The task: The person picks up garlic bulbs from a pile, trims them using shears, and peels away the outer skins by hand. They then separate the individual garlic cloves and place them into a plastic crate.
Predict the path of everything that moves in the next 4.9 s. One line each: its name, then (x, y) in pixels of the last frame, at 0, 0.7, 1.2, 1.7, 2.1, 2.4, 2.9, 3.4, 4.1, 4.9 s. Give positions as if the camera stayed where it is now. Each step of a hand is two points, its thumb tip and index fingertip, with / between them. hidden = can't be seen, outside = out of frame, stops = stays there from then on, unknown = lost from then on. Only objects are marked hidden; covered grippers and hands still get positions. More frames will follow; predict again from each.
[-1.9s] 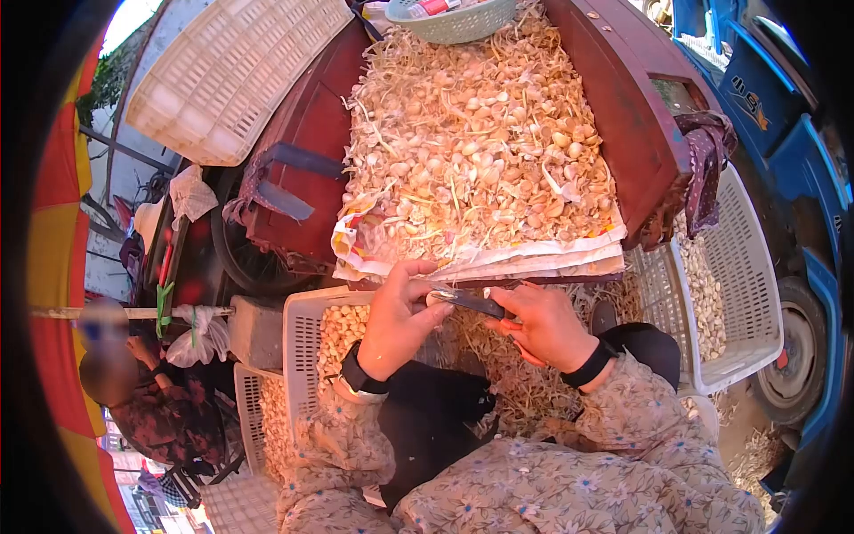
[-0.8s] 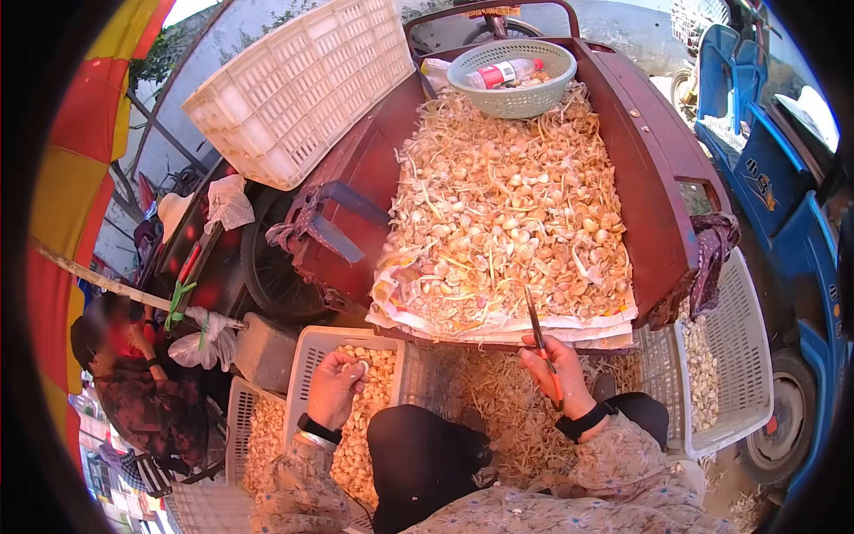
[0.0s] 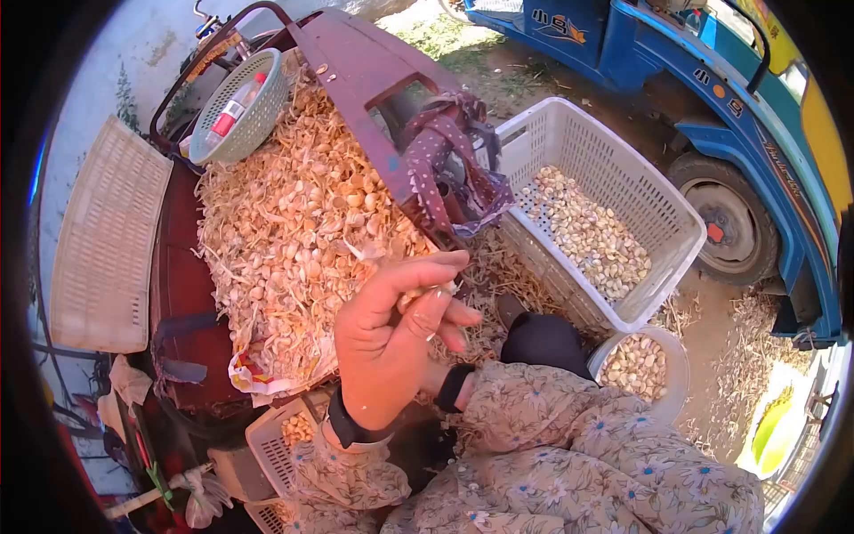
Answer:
orange-handled shears: (370, 352) (374, 346) (361, 361) (366, 379) (306, 442) (305, 466) (317, 493) (347, 518) (431, 387) (399, 374)
garlic clove: hidden hidden hidden hidden hidden hidden hidden outside (348, 511) (418, 358)
left hand: (439, 296)/(445, 274) (308, 501)/(300, 500) (280, 327)/(280, 326) (275, 425)/(271, 425) (311, 504)/(309, 510) (317, 529)/outside outside outside (351, 508)/(349, 505) (431, 372)/(415, 312)
right hand: (361, 341)/(365, 340) (354, 351)/(361, 345) (346, 363)/(350, 355) (348, 384)/(346, 367) (302, 449)/(302, 440) (309, 474)/(311, 464) (327, 506)/(329, 489) (347, 527)/(333, 507) (416, 397)/(414, 379) (367, 381)/(369, 400)

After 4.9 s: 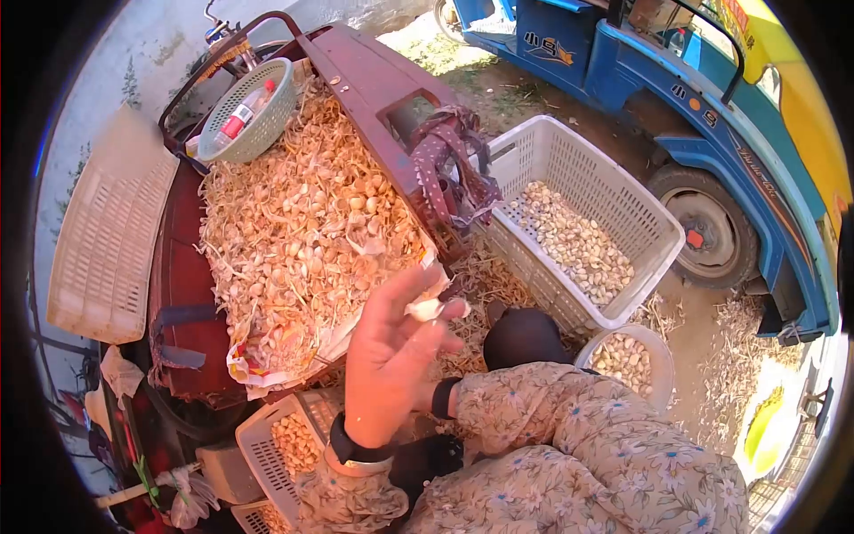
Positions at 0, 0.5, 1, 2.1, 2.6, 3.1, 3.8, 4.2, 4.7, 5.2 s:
orange-handled shears: (395, 361) (378, 354) (381, 332) (369, 334) stops
left hand: (436, 318)/(422, 274) (312, 280)/(294, 266) (301, 319)/(296, 314) (327, 365)/(320, 350) (309, 341)/(300, 335) (264, 356)/(268, 352) (309, 370)/(301, 358) (309, 362)/(304, 363) (249, 464)/(252, 465) (302, 324)/(297, 324)
right hand: (366, 366)/(367, 383) (360, 361)/(361, 351) (360, 339)/(362, 326) (349, 344)/(354, 334) stops

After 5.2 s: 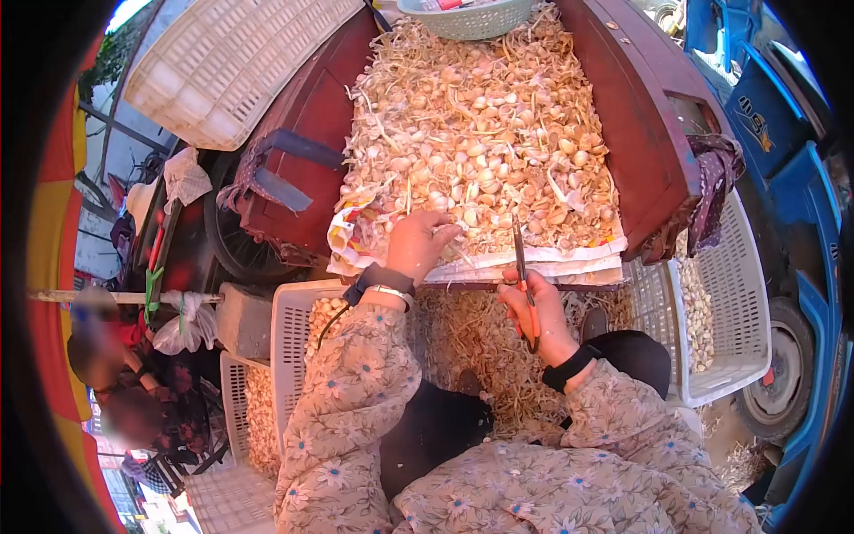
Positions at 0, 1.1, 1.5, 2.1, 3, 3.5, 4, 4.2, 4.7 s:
orange-handled shears: (524, 284) (510, 292) (505, 291) (501, 299) (506, 283) (504, 296) (542, 284) (541, 286) (534, 281)
garlic clove: hidden hidden (452, 238) (460, 256) (464, 247) (470, 268) hidden hidden hidden
left hand: (454, 230)/(445, 226) (456, 231)/(451, 219) (462, 242)/(457, 237) (472, 264)/(468, 259) (464, 246)/(467, 237) (474, 276)/(475, 274) (320, 351)/(318, 343) (355, 307)/(353, 294) (468, 248)/(472, 236)
right hand: (502, 285)/(506, 277) (502, 291)/(506, 284) (499, 298)/(505, 289) (498, 310)/(505, 301) (511, 301)/(518, 280) (512, 305)/(518, 277) (528, 279)/(528, 271) stops

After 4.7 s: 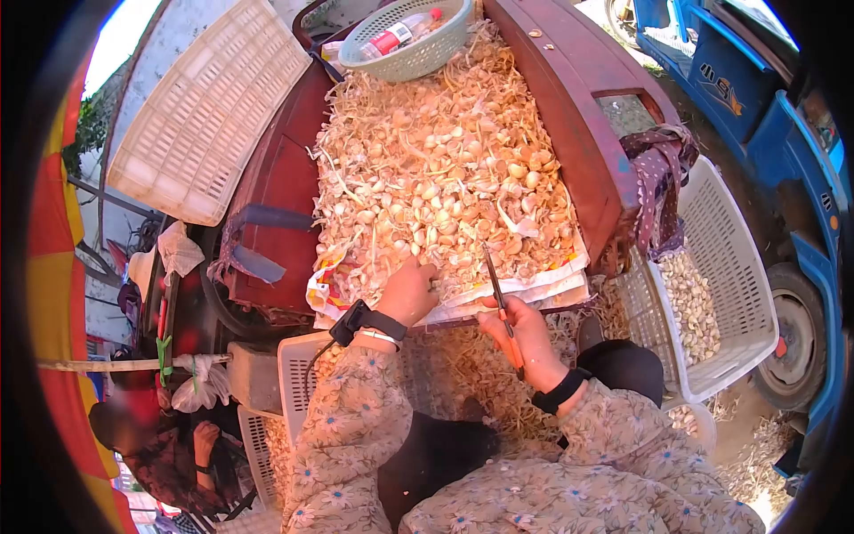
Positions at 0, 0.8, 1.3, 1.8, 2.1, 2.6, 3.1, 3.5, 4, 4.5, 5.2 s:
orange-handled shears: (503, 311) (511, 211) (520, 230) stops
garlic clove: hidden hidden hidden hidden hidden hidden (362, 208) (376, 267) (367, 299) (385, 300) (413, 297)
garlic clove with loose skin: hidden hidden hidden hidden hidden hidden hidden (403, 286) (399, 289) (415, 263) hidden
left hand: (433, 291)/(435, 278) (401, 281)/(397, 281) (359, 239)/(363, 234) (342, 165)/(338, 152) (405, 140)/(406, 119) (406, 197)/(404, 194) (361, 219)/(366, 196) (370, 274)/(373, 261) (356, 289)/(370, 276) (375, 296)/(393, 275) (415, 304)/(408, 288)
right hand: (480, 316)/(484, 307) (498, 232)/(495, 208) (498, 136)/(527, 122) (483, 100)/(508, 92) (445, 133)/(466, 115) (451, 194)/(432, 177) (458, 188)/(443, 161) (412, 298)/(414, 287) (404, 292)/(400, 279) (420, 260)/(419, 247) (421, 298)/(428, 289)

